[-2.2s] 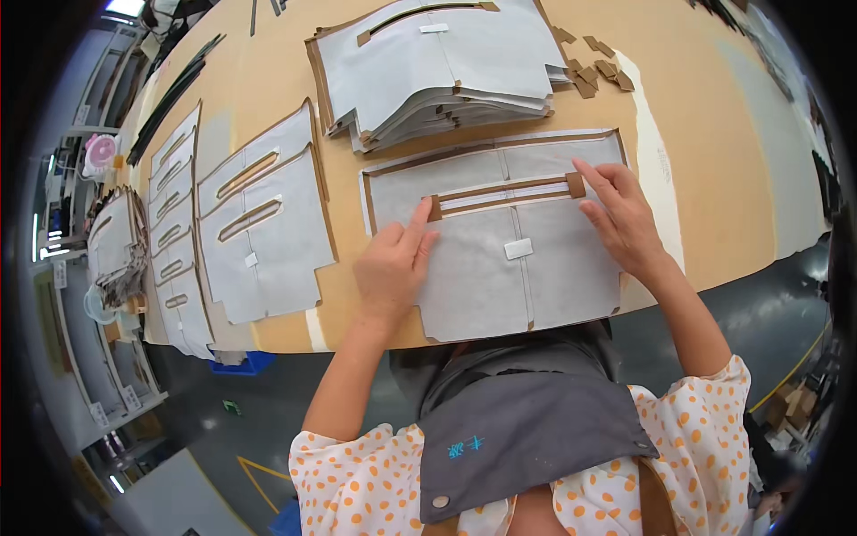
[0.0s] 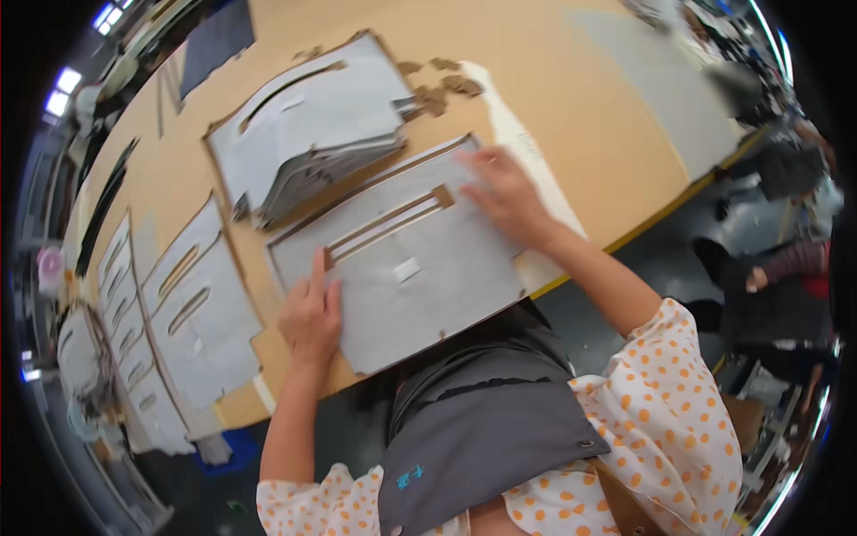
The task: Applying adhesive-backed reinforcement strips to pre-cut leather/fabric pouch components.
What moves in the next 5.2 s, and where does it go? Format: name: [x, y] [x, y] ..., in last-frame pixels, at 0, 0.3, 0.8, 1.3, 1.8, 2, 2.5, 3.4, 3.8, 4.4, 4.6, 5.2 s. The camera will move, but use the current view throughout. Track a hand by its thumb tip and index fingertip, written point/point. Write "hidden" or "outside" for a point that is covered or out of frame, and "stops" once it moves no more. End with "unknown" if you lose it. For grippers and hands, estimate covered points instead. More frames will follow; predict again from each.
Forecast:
grey slotted pouch panel with brown trim: [399, 257] [402, 256] [399, 253] [317, 114] [293, 120] stops
grey slotted pouch panel with brown trim: [204, 331] [204, 331] [204, 331] [204, 331] [211, 334] [224, 358] [221, 372] [403, 263] [400, 263] [397, 266] [399, 263] [394, 257]
left hand: [331, 283]/[317, 251] [334, 283]/[323, 252] [285, 294]/[287, 291] [190, 174]/[196, 182] [183, 358]/[184, 353] [193, 375]/[195, 371] [180, 415]/[181, 404] [304, 309]/[312, 284] [303, 307]/[318, 275] [300, 310]/[317, 280] [301, 312]/[316, 280] [294, 316]/[311, 282]
right hand: [462, 192]/[457, 160] [476, 135]/[480, 131] [515, 149]/[511, 133] [361, 30]/[370, 35] [246, 288]/[245, 281] [278, 320]/[269, 312] [246, 323]/[237, 303] [482, 150]/[482, 144] [480, 153]/[480, 143] [475, 161]/[479, 135] [479, 161]/[481, 129] [478, 213]/[463, 201]

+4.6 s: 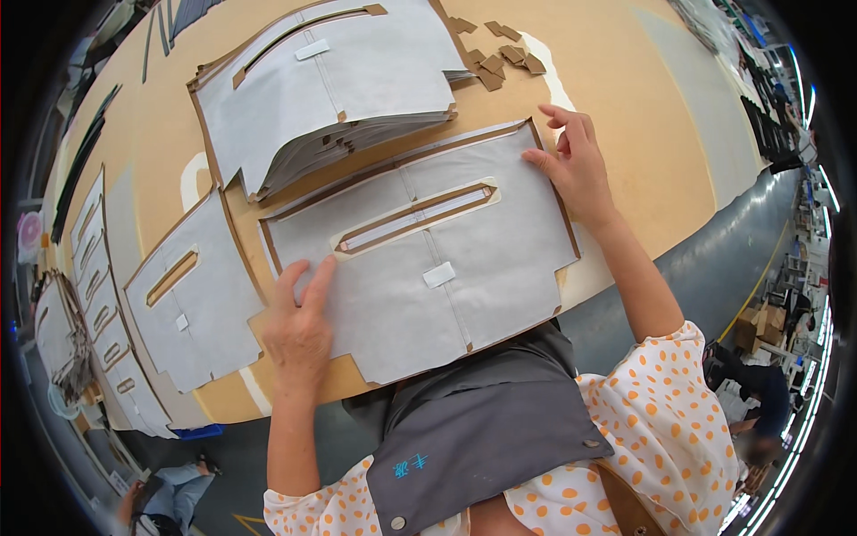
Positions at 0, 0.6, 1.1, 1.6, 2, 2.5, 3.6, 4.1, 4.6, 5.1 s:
small brown reinforcement tab: hidden hidden [341, 321] [402, 315] [456, 264] [492, 283] [496, 191] stops
left hand: [304, 298]/[327, 263] [296, 301]/[320, 264] [306, 275]/[350, 248] [383, 270]/[400, 235] [439, 278]/[441, 253] [468, 292]/[476, 289] [480, 253]/[489, 229] stops
right hand: [531, 153]/[539, 119] [522, 211]/[510, 196] [498, 256]/[490, 233] [419, 317]/[413, 293] [470, 262]/[461, 259] [491, 263]/[486, 254] [497, 171]/[506, 185] stops

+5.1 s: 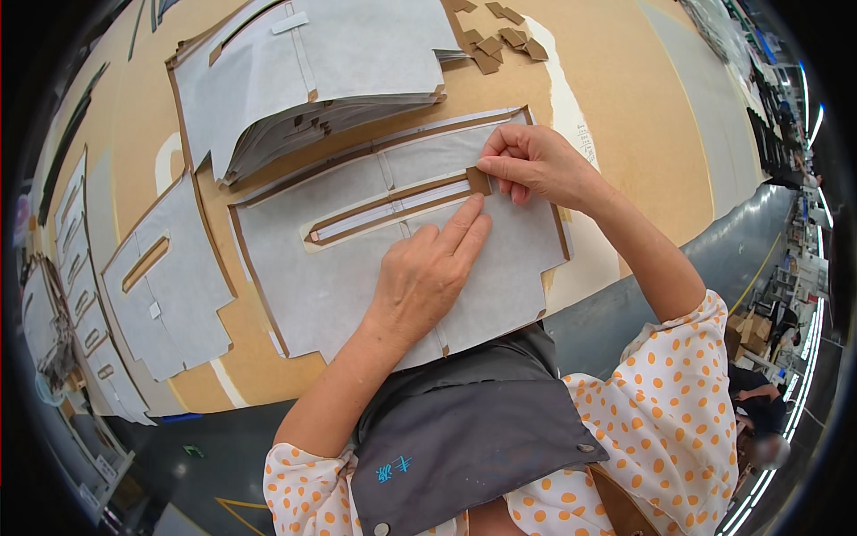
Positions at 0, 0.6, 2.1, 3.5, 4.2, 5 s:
small brown reinforcement tab: hidden hidden hidden [373, 302] [362, 271] [312, 239]
left hand: [464, 244]/[476, 223] [462, 246]/[477, 223] [472, 167]/[446, 160] [353, 261]/[373, 229] [350, 284]/[351, 267] [295, 239]/[297, 238]

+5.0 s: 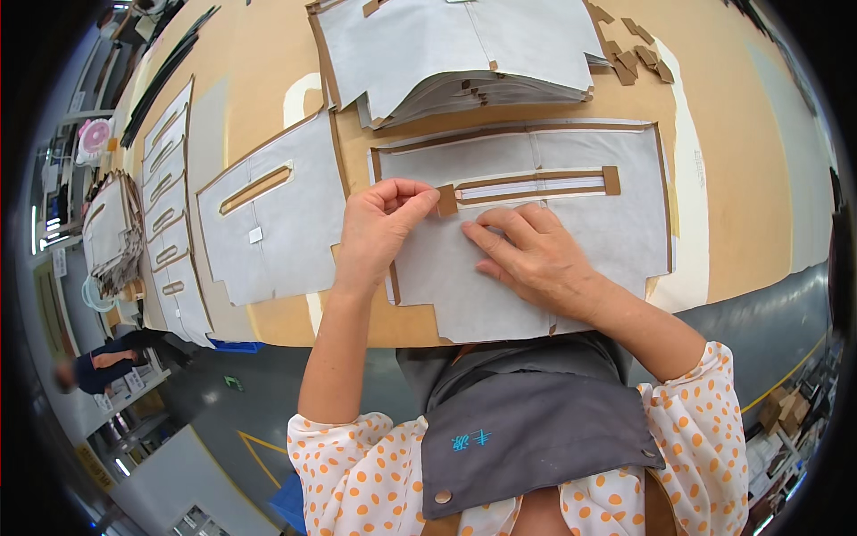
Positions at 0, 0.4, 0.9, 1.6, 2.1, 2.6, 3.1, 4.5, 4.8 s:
left hand: [431, 195]/[430, 195] [437, 192]/[434, 192] [434, 190]/[432, 192] [436, 190]/[430, 190] [436, 189]/[429, 191] [435, 188]/[428, 192] [435, 186]/[422, 184] [453, 219]/[450, 182] [453, 218]/[448, 182]
right hand: [490, 269]/[474, 230] [489, 271]/[475, 232] [485, 272]/[474, 234] [485, 270]/[472, 234] [486, 270]/[470, 232] [474, 273]/[464, 215] [470, 266]/[459, 210] [601, 219]/[608, 174] [598, 215]/[609, 172]

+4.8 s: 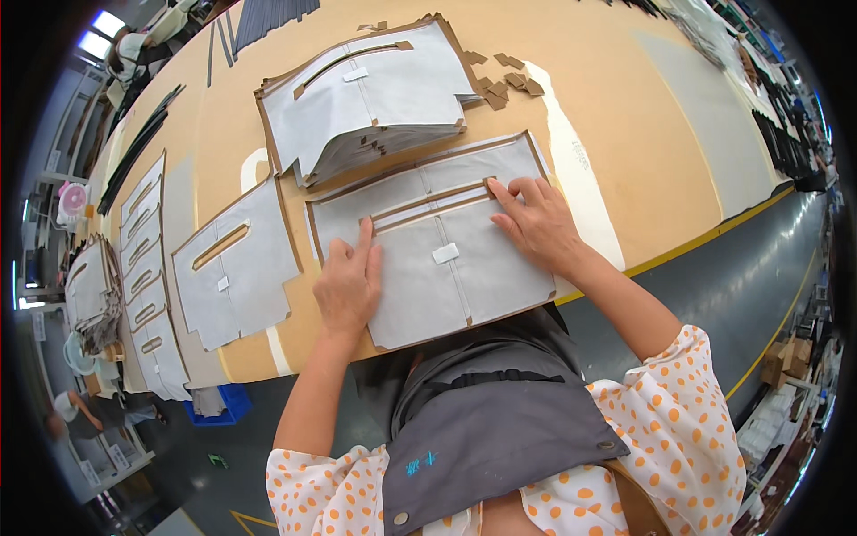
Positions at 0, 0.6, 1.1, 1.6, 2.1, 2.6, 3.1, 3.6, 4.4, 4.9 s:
grey slotted pouch panel with brown trim: [439, 239] [439, 239] [439, 239] [437, 238] [374, 99] [367, 79] stops
grey slotted pouch panel with brown trim: [234, 268] [234, 268] [234, 268] [234, 268] [234, 268] [234, 268] [228, 273] [234, 297] [430, 244] [437, 243]
small brown reinforcement tab: [490, 188] [490, 188] [490, 188] [490, 184] [445, 20] [411, 42] stops
small brown reinforcement tab: [366, 225] [366, 225] [366, 225] [361, 226] [266, 99] [305, 80] stops
left hand: [376, 250]/[368, 221] [380, 248]/[369, 217] [380, 250]/[369, 217] [353, 248]/[339, 220] [241, 155]/[247, 167] [258, 220]/[247, 215] [257, 293]/[255, 293] [243, 328]/[236, 324] [357, 273]/[349, 252] [355, 264]/[361, 241]
right hand: [497, 221]/[496, 183] [496, 218]/[495, 181] [541, 145]/[546, 124] [530, 183]/[537, 181] [499, 4]/[498, 9] [473, 22]/[468, 9] [289, 220]/[300, 205] [293, 244]/[302, 234] [542, 184]/[542, 171] [547, 190]/[553, 159]

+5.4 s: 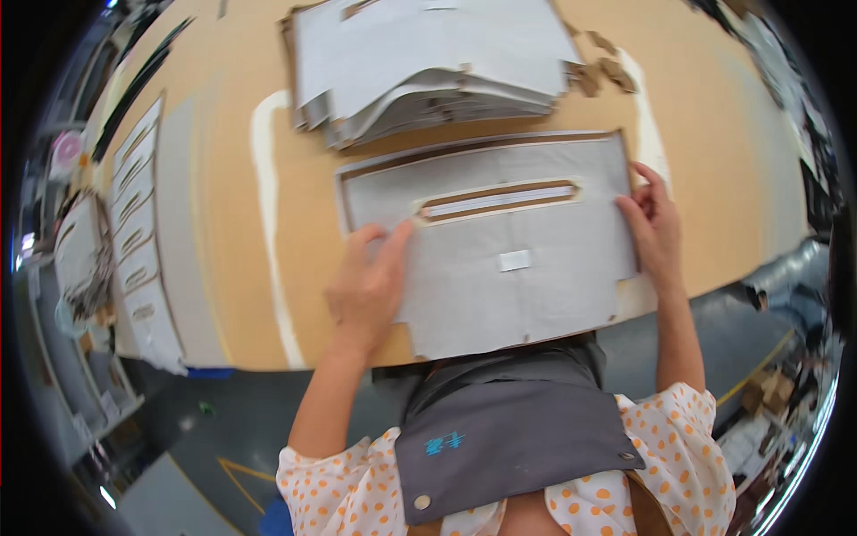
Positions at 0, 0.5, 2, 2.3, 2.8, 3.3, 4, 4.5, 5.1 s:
small brown reinforcement tab: hidden hidden hidden hidden [496, 297] [511, 297] [557, 268] [595, 219] [567, 192]
left hand: [389, 253]/[403, 226] [381, 252]/[395, 227] [382, 248]/[396, 224] [388, 246]/[374, 211] [441, 229]/[515, 223] [497, 248]/[535, 244] [550, 280]/[550, 275] [556, 272]/[555, 247] [553, 250]/[561, 225]
right hand: [617, 199]/[630, 165] [610, 202]/[625, 169] [602, 209]/[608, 185] [603, 209]/[615, 179] [514, 305]/[507, 286] [529, 311]/[529, 299] [596, 268]/[590, 258] [606, 217]/[601, 209] [576, 175]/[581, 189]

